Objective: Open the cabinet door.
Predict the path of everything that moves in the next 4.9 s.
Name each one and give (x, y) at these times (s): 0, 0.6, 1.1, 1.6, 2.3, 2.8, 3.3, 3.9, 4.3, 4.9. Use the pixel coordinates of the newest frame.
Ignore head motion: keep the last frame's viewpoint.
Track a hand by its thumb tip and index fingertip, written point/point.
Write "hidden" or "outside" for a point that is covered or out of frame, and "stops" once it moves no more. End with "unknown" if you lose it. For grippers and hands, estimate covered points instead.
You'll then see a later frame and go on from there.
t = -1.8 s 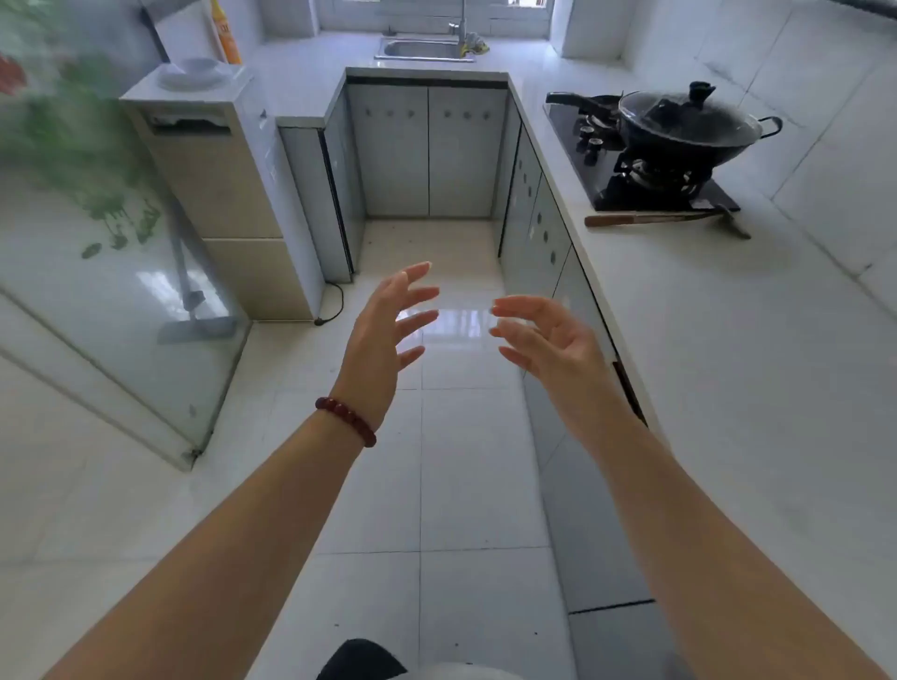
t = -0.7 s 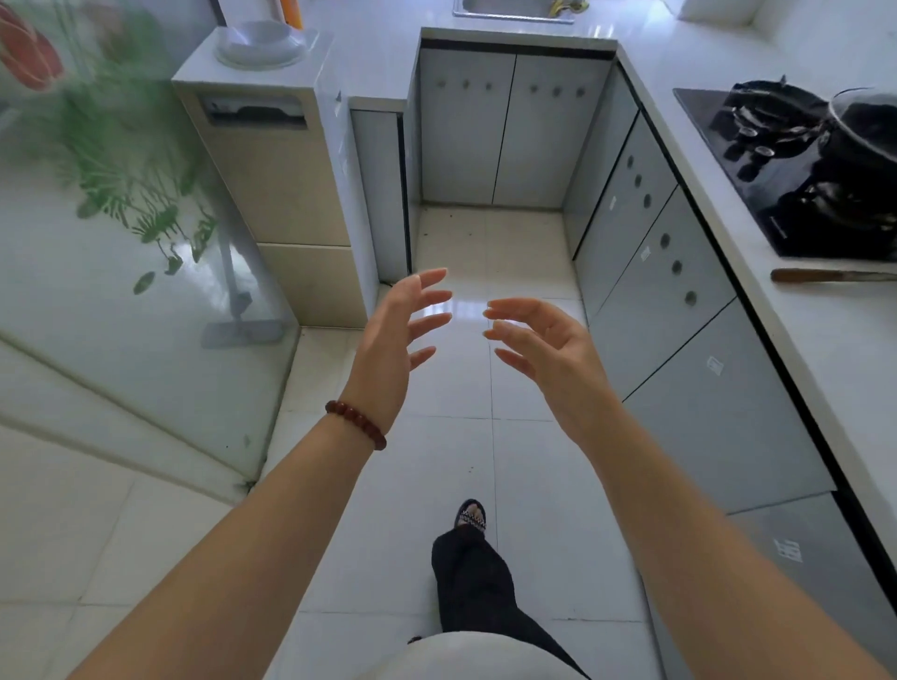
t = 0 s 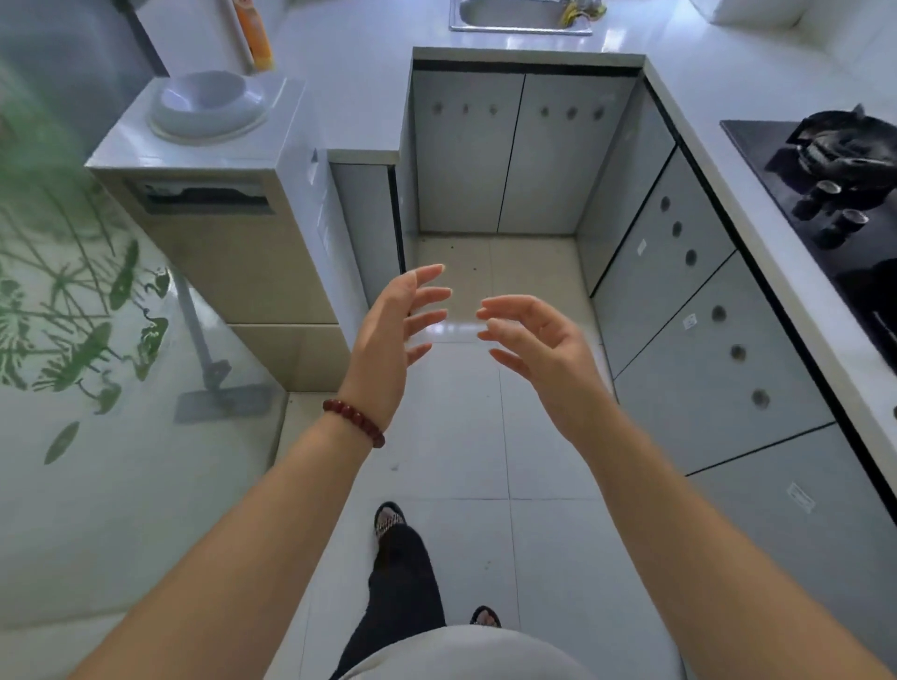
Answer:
left hand: (410, 273)/(447, 267) (420, 91)/(452, 106) (518, 8)/(540, 24) outside outside outside outside (664, 73)/(673, 86) (642, 133)/(653, 143) (634, 142)/(647, 150)
right hand: (486, 323)/(478, 308) (465, 136)/(461, 125) (543, 51)/(541, 48) (593, 12)/(592, 8) outside outside (693, 8)/(695, 4) (665, 108)/(666, 101) (643, 161)/(645, 156) (640, 169)/(649, 165)

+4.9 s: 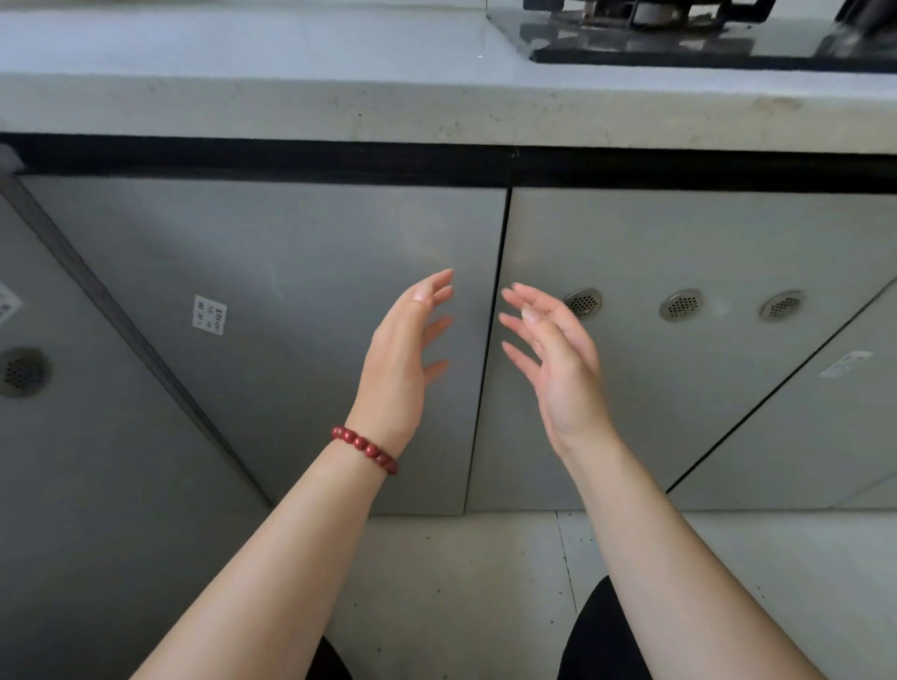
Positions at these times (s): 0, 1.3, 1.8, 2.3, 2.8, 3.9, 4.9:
gray cabinet door with black trim: (308, 332) (308, 332) (308, 332) (308, 332) (285, 345) (348, 373) (412, 474)
left hand: (430, 285)/(463, 268) (393, 183)/(444, 162) (393, 199)/(437, 182) (469, 262)/(470, 198) (465, 259)/(460, 185) (506, 284)/(480, 198) (405, 479)/(314, 355)
right hand: (521, 315)/(509, 288) (488, 231)/(507, 167) (497, 259)/(509, 178) (501, 261)/(516, 182) (510, 260)/(523, 195) (526, 256)/(528, 188) (545, 369)/(501, 299)

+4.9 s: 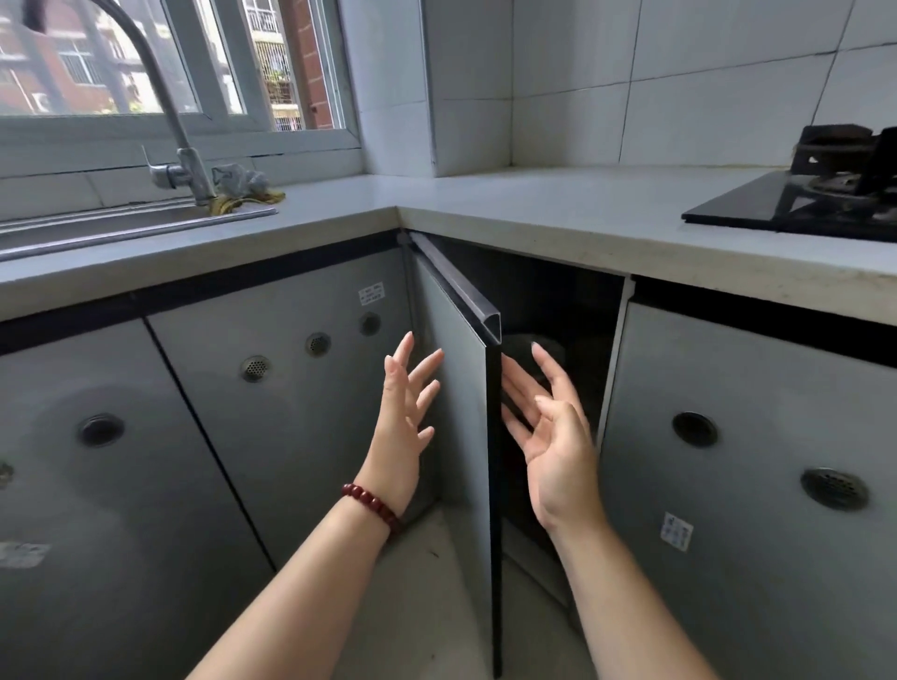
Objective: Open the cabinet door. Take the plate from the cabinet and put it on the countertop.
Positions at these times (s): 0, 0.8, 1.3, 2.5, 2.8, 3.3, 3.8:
gray cabinet door with black trim: (458, 435) (407, 441) (375, 431) (354, 357) stops
left hand: (397, 355)/(421, 325) (264, 401)/(308, 361) (181, 409)/(234, 369) (170, 411)/(225, 364) (289, 373)/(333, 341) (403, 326)/(438, 317) (434, 305)/(464, 302)
right hand: (538, 398)/(525, 344) (416, 413)/(387, 373) (326, 405)/(291, 371) (374, 390)/(345, 371) (433, 380)/(408, 361) (496, 360)/(481, 343) (505, 338)/(495, 323)

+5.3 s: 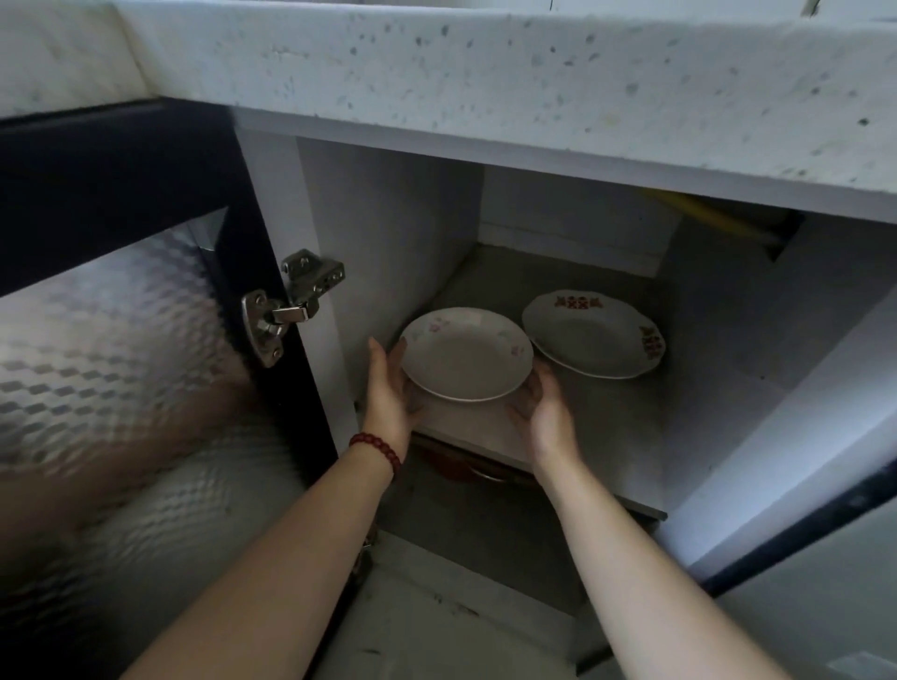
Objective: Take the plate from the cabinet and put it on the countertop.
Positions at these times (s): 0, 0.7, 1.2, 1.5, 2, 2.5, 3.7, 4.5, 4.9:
white plate with pink flowers: (467, 353) (471, 382) (469, 393) (473, 396) (477, 401) (483, 453) hidden hidden hidden
left hand: (370, 339)/(411, 335) (359, 369)/(405, 360) (350, 360)/(386, 359) (351, 357)/(390, 357) (348, 349)/(388, 353) (165, 253)/(285, 353) unknown
right hand: (541, 368)/(527, 352) (562, 379)/(548, 377) (564, 370)/(552, 374) (561, 370)/(554, 370) (573, 366)/(556, 374) (682, 333)/(623, 363) unknown

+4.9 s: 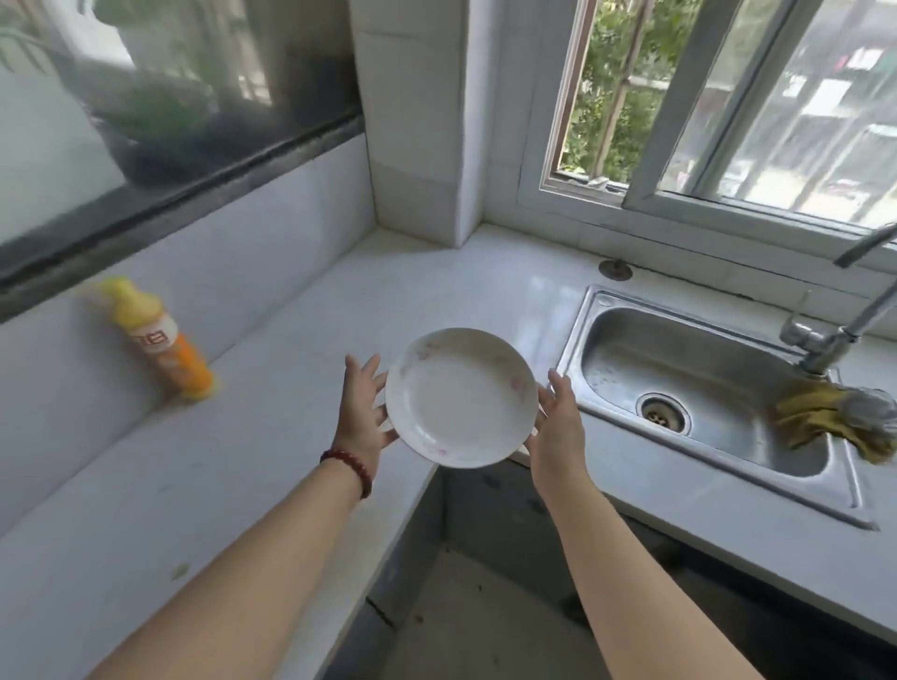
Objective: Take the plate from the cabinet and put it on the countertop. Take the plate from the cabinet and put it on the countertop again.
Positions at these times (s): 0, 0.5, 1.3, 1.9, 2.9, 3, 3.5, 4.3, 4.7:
white plate with pink flowers: (461, 397) (288, 388) (70, 509) (40, 546) (48, 547) (44, 547) (53, 543) stops
left hand: (347, 353)/(378, 353) (136, 391)/(182, 382) outside outside outside outside outside outside outside/(81, 283)
right hand: (555, 376)/(539, 367) (359, 329)/(350, 330) (124, 411)/(127, 416) (79, 447)/(89, 453) (88, 450)/(99, 455) (80, 450)/(93, 453) (16, 432)/(15, 423) (42, 293)/(32, 283) (166, 334)/(159, 312)

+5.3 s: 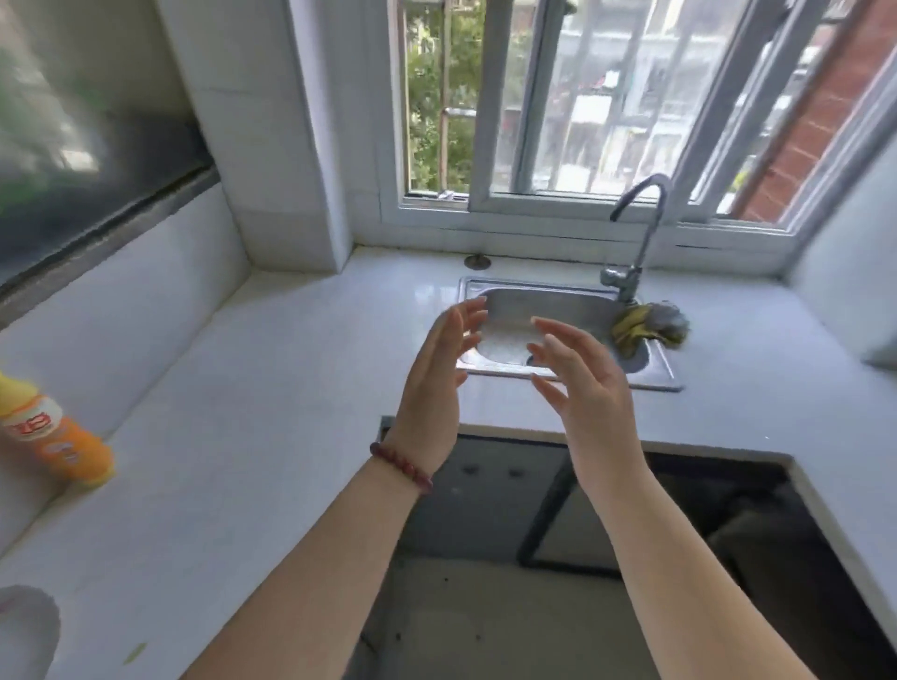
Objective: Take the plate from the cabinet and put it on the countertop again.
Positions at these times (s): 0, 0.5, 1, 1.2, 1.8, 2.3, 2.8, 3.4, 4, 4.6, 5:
scalloped white plate with red pattern: hidden hidden hidden hidden hidden (889, 672) (889, 672) (889, 672) outside (878, 669) (852, 664)
left hand: (451, 312)/(493, 297) outside outside outside (845, 564)/(872, 583) (785, 616)/(813, 637) (812, 622)/(843, 648) outside outside outside outside
right hand: (542, 336)/(530, 319) outside outside outside (895, 634)/(870, 605) (819, 673)/(807, 647) outside/(857, 674) outside outside outside outside

